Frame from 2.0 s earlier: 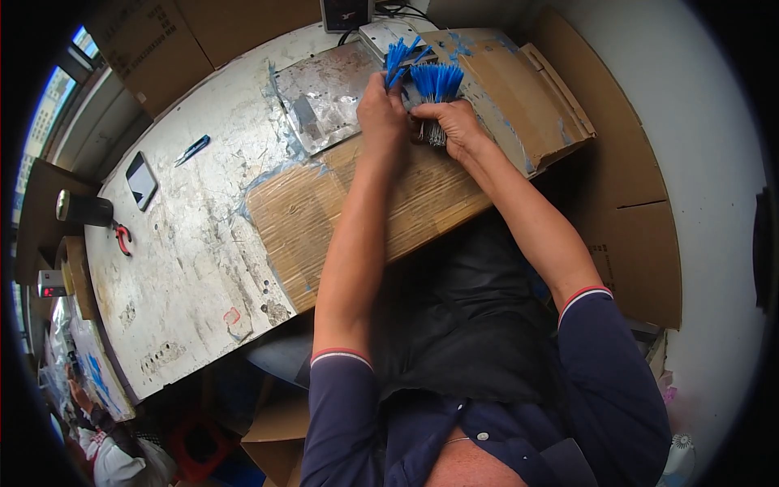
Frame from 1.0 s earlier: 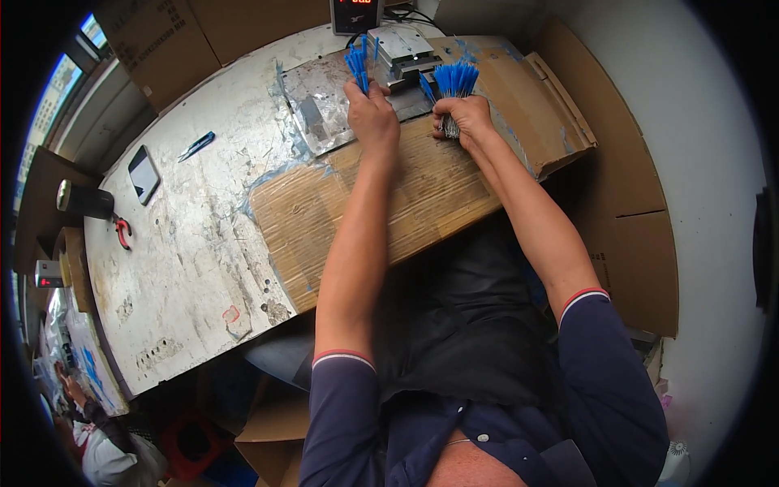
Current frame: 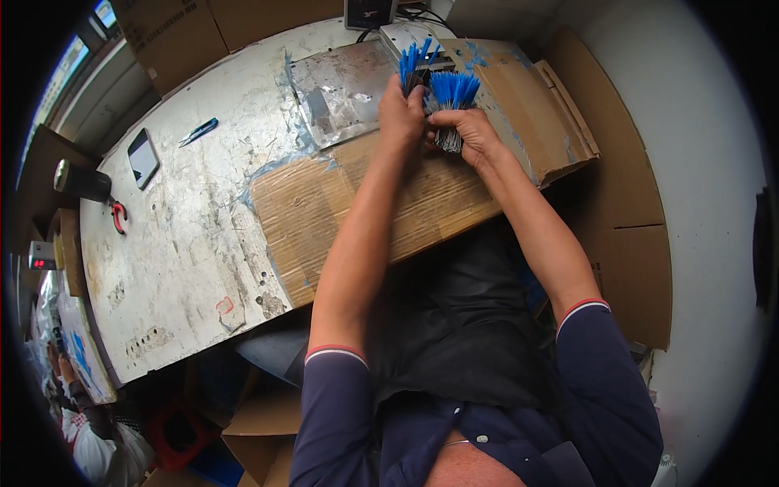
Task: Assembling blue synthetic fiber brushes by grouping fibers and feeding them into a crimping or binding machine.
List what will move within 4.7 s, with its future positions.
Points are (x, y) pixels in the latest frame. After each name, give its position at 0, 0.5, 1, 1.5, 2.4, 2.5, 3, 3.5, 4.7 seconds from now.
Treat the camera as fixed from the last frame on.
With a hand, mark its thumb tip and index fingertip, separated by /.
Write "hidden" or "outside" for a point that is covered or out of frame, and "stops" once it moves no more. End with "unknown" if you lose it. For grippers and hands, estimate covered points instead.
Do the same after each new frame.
small bunch of blue brushes: (410, 67) (365, 66) (370, 73) (359, 66) (412, 75) (412, 76) (386, 68) (408, 75) (401, 77)
large bundle of blue brushes: (453, 106) (479, 102) (465, 103) (463, 91) (466, 101) (467, 102) (458, 92) (467, 100) (465, 108)
left hand: (417, 85)/(416, 85) (383, 79)/(382, 77) (388, 79)/(391, 81) (372, 78)/(369, 80) (398, 94)/(398, 87) (398, 95)/(398, 87) (383, 86)/(377, 88) (395, 94)/(393, 91) (399, 102)/(394, 89)
right hand: (432, 117)/(431, 117) (452, 104)/(454, 105) (438, 109)/(445, 107) (441, 102)/(444, 107) (443, 113)/(447, 115) (445, 115)/(447, 116) (437, 103)/(441, 104) (447, 106)/(447, 104) (445, 119)/(443, 117)

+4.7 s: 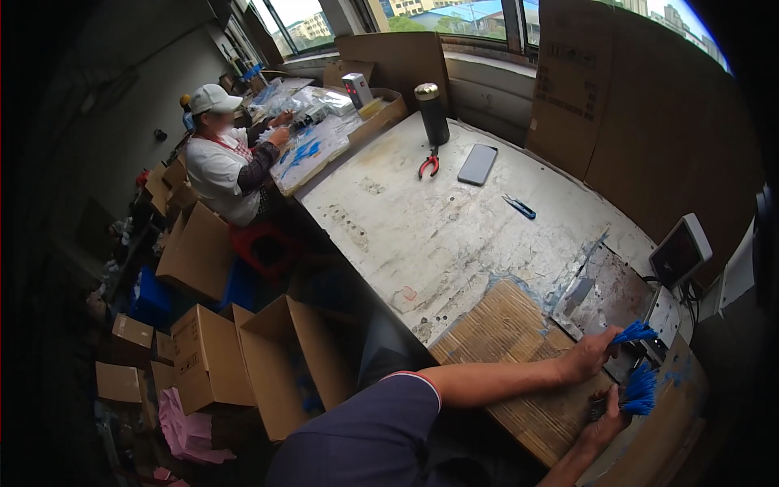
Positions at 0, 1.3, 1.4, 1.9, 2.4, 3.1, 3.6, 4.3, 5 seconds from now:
small bunch of blue brushes: (631, 335) (634, 355) (634, 354) (633, 352) (634, 344) (632, 333) (632, 343) (609, 307) (604, 299)
left hand: (612, 348)/(619, 337) (619, 381)/(630, 371) (621, 381)/(630, 371) (624, 374)/(631, 367) (624, 362)/(630, 354) (627, 354)/(629, 350) (627, 362)/(632, 357) (612, 323)/(611, 323) (607, 315)/(607, 318)

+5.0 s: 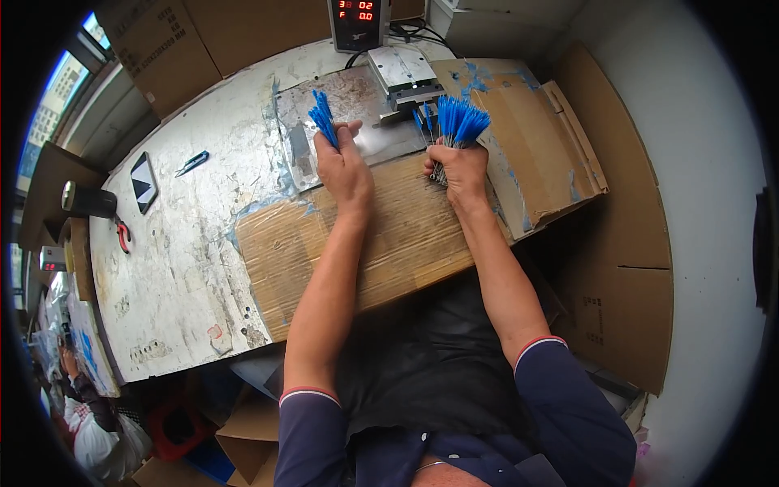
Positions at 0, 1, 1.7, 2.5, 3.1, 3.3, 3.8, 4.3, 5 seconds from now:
small bunch of blue brushes: (324, 122) (398, 118) (361, 102) (393, 110) (379, 105) (375, 103) (395, 109) (395, 109) (372, 100)
left hand: (342, 126)/(347, 128) (381, 141)/(385, 132) (363, 120)/(359, 123) (380, 132)/(379, 126) (369, 129)/(369, 123) (367, 125)/(365, 122) (378, 130)/(378, 127) (379, 133)/(379, 128) (368, 122)/(363, 120)

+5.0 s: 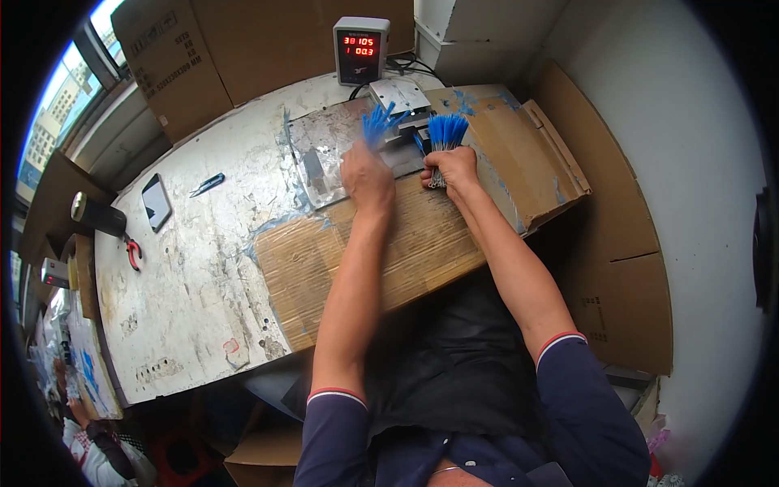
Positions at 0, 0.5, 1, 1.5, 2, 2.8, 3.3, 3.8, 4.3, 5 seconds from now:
small bunch of blue brushes: (376, 127) (400, 135) (402, 135) (399, 129) (368, 125) (399, 132) (403, 136) (379, 127) (398, 131) (389, 130)
large bundle of blue brushes: (444, 146) (450, 155) (448, 156) (438, 161) (449, 150) (449, 150) (448, 149) (444, 140) (446, 146) (446, 151)
left hand: (373, 147)/(368, 145) (387, 157)/(385, 149) (386, 157)/(387, 154) (399, 143)/(394, 142) (378, 140)/(376, 143) (387, 152)/(386, 149) (387, 157)/(388, 150) (372, 149)/(371, 148) (385, 150)/(384, 147) (378, 154)/(378, 150)

